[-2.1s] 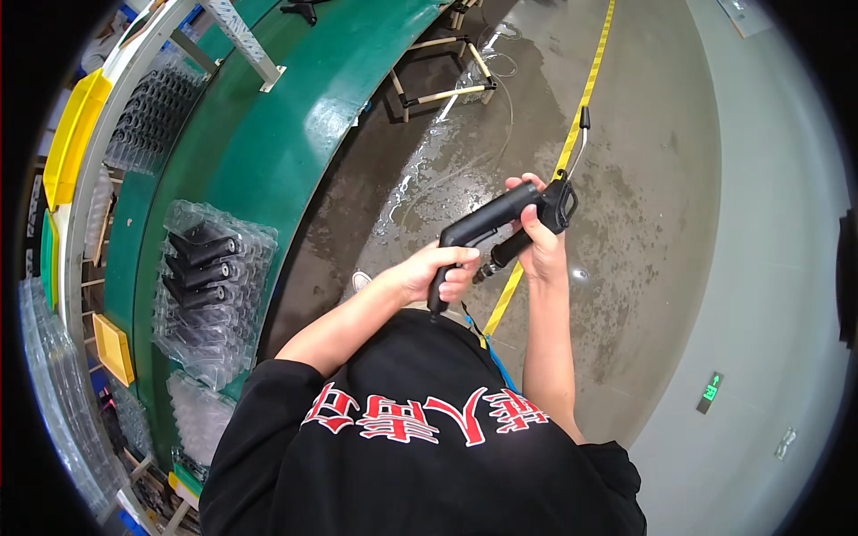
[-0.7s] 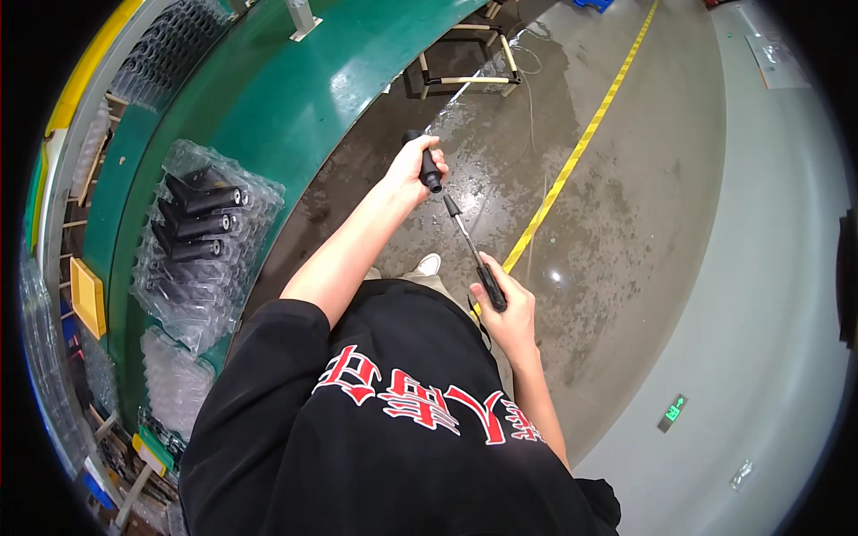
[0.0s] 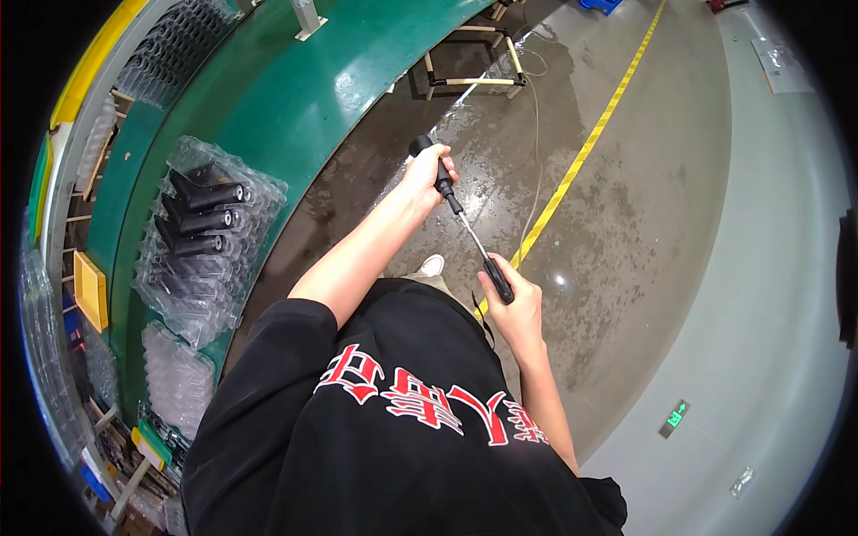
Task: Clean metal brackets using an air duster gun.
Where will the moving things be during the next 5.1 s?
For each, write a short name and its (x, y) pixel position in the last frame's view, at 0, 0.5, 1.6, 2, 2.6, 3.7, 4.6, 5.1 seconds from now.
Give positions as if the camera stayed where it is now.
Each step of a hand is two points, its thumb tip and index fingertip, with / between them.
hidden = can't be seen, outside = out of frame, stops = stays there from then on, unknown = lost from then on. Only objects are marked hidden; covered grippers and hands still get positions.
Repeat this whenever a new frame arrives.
black air duster gun: (495, 276) (521, 264) (557, 242) (525, 292) (530, 283) (595, 278) (579, 221) (554, 218)
black angled metal bracket: (434, 165) (453, 176) (482, 200) (474, 189) (471, 182) (491, 207) (433, 52) outside
left hand: (455, 165)/(446, 158) (432, 207)/(429, 189) (449, 229)/(452, 213) (476, 166)/(471, 171) (472, 163)/(467, 168) (453, 206)/(459, 200) (434, 85)/(416, 72) outside
right hand: (485, 281)/(492, 261) (514, 272)/(520, 255) (548, 251)/(547, 239) (517, 295)/(520, 275) (522, 287)/(526, 272) (587, 287)/(583, 276) (568, 222)/(566, 212) (540, 215)/(541, 216)

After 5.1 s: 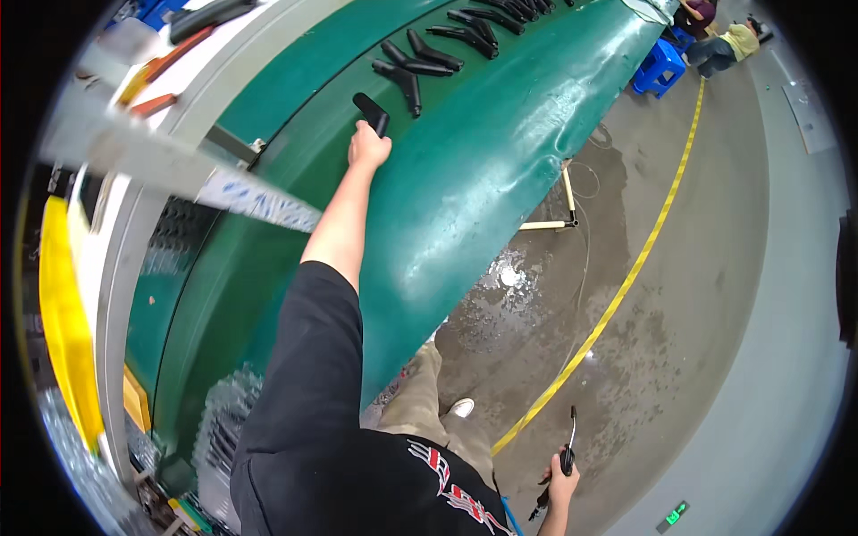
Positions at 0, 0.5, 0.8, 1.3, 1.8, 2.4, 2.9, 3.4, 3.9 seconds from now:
black air duster gun: (567, 458) (563, 448) (564, 423) (537, 450) (517, 473) (511, 526) (517, 534) outside outside
black angled metal bracket: (373, 117) (377, 92) (377, 92) (377, 92) (377, 92) (377, 92) hidden hidden hidden
black angled metal bracket: hidden hidden hidden (241, 441) (203, 426) outside (502, 518) (496, 490) (494, 476)
left hand: (382, 141)/(366, 132) (424, 130)/(411, 112) (418, 306)/(419, 284) (232, 440)/(228, 439) (217, 428)/(208, 427) (495, 527)/(499, 524) (508, 490)/(513, 493) (499, 452)/(500, 463) (493, 441)/(493, 451)
right hand: (555, 457)/(557, 451) (552, 446)/(554, 441) (553, 426)/(554, 420) (526, 454)/(526, 447) (509, 476)/(511, 467) (491, 534)/(500, 513) outside/(509, 524) outside/(506, 535) outside/(506, 534)

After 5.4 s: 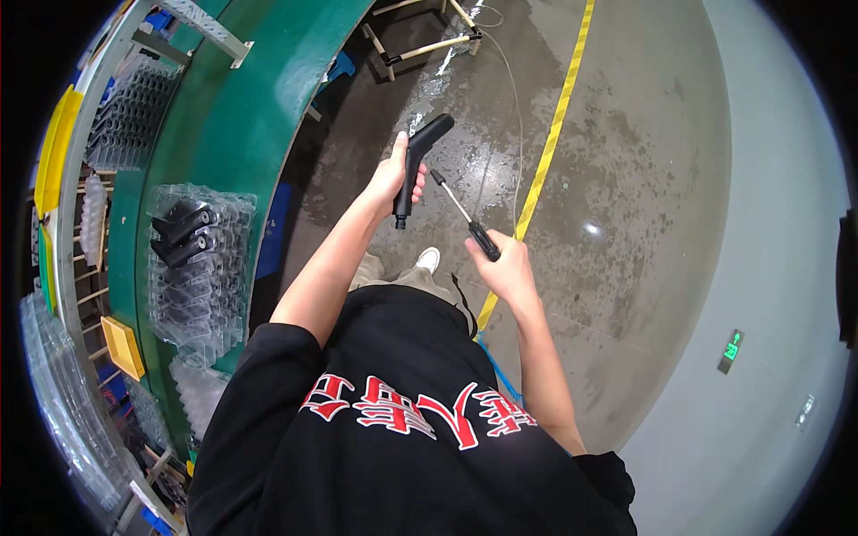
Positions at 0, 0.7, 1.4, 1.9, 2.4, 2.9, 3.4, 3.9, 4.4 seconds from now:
black air duster gun: (481, 239) (503, 230) (473, 261) (464, 262) (426, 255) (380, 253) (369, 251) (406, 247) (472, 233)
black angled metal bracket: (413, 158) (407, 158) (393, 158) (392, 157) (378, 141) (356, 138) (347, 138) (367, 134) (403, 131)
left hand: (400, 132)/(421, 171) (396, 132)/(411, 165) (362, 121)/(387, 138) (361, 127)/(385, 143) (350, 114)/(370, 130) (330, 110)/(348, 127) (321, 112)/(340, 127) (340, 106)/(360, 122) (371, 101)/(396, 116)
right hand: (475, 249)/(486, 258) (492, 239)/(505, 253) (462, 268)/(474, 278) (454, 268)/(467, 276) (413, 261)/(427, 272) (368, 258)/(379, 271) (356, 257)/(366, 270) (392, 251)/(404, 265) (457, 238)/(466, 245)

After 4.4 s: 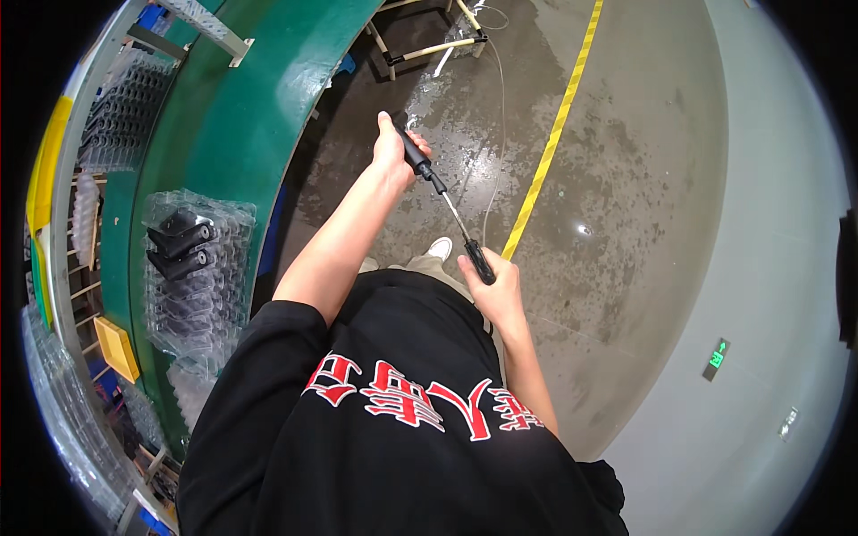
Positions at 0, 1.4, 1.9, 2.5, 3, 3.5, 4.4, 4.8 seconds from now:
black air duster gun: (479, 260) (461, 243) (513, 206) (538, 185) (509, 172) (474, 212) (438, 257) (444, 255)
black angled metal bracket: (410, 147) (369, 186) (427, 212) (474, 200) (427, 194) (353, 152) (354, 141) (359, 139)
left hand: (379, 114)/(404, 132) (372, 204)/(368, 182) (411, 239)/(412, 227) (454, 231)/(448, 225) (421, 200)/(415, 193) (367, 116)/(368, 133) (349, 103)/(351, 115) (353, 102)/(354, 114)
right hand: (465, 264)/(473, 271) (453, 256)/(463, 264) (485, 213)/(485, 208) (502, 186)/(509, 161) (466, 174)/(480, 159) (445, 221)/(460, 192) (421, 263)/(427, 234) (428, 258)/(436, 234)

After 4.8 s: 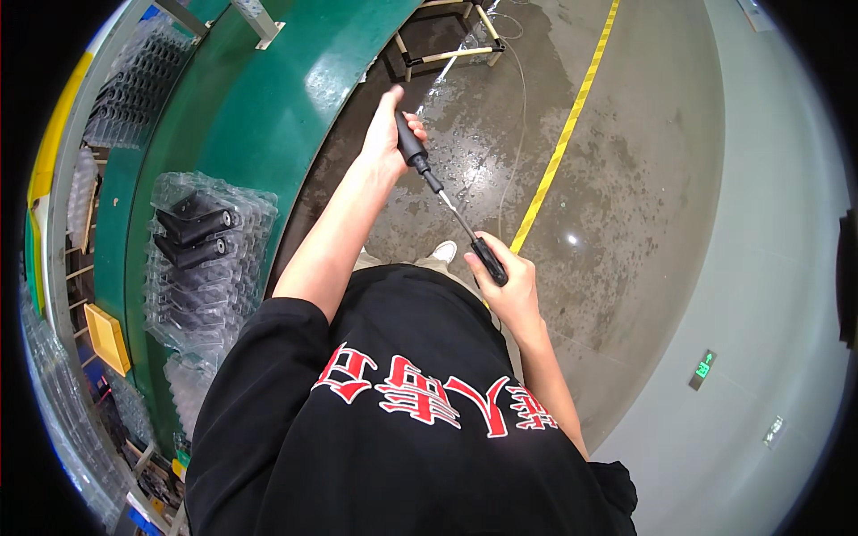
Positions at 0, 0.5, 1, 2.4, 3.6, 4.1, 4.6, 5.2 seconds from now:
black air duster gun: (487, 259) (507, 254) (523, 244) (540, 150) (517, 128) (520, 178) (501, 225) (511, 230)
black angled metal bracket: (408, 138) (434, 141) (435, 159) outside outside stops
black angled metal bracket: (185, 255) (185, 255) (185, 255) (185, 255) (185, 255) (185, 255) (199, 249) (191, 192)
left hand: (403, 100)/(401, 112) (443, 165)/(428, 152) (437, 180)/(425, 160) outside (387, 16)/(378, 10) (200, 259)/(191, 261) (196, 234)/(194, 252) (225, 178)/(215, 172)
right hand: (472, 261)/(480, 238) (493, 256)/(501, 237) (511, 244)/(514, 233) (533, 145)/(525, 149) (504, 125)/(502, 129) (511, 182)/(506, 178) (492, 227)/(491, 218) (486, 227)/(485, 207)

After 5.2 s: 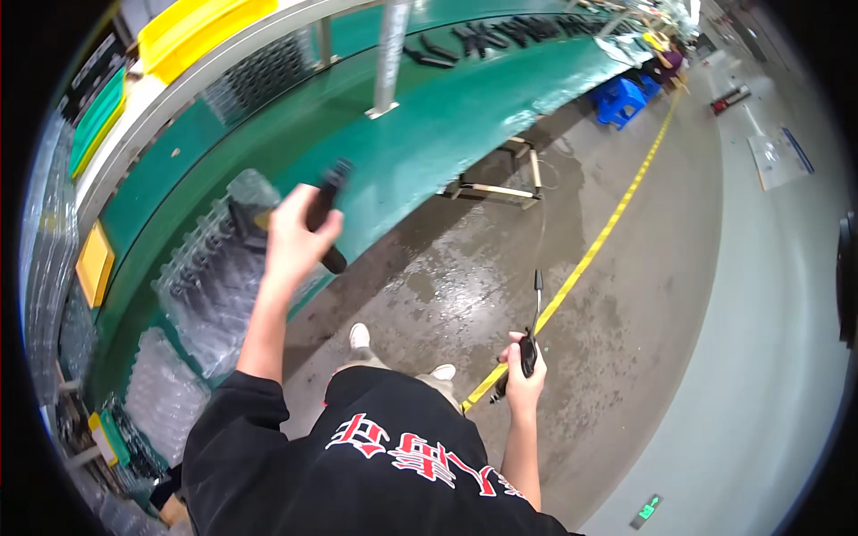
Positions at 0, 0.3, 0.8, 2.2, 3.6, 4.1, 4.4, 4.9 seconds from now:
black air duster gun: (527, 352) (566, 362) (546, 365) (479, 399) (514, 370) (464, 402) (464, 400) (461, 395)
black angled metal bracket: (320, 217) (519, 332) (543, 297) (443, 276) (466, 297) (439, 287) (438, 286) hidden
left hand: (334, 221)/(326, 210) (510, 328)/(519, 318) (535, 281)/(553, 299) (451, 259)/(449, 268) (460, 275)/(462, 309) (427, 256)/(441, 277) (422, 254)/(437, 277) unknown
right hand: (509, 346)/(511, 331) (557, 359)/(556, 342) (530, 363)/(549, 340) (469, 399)/(475, 394) (502, 369)/(506, 371) (454, 401)/(461, 397) stops

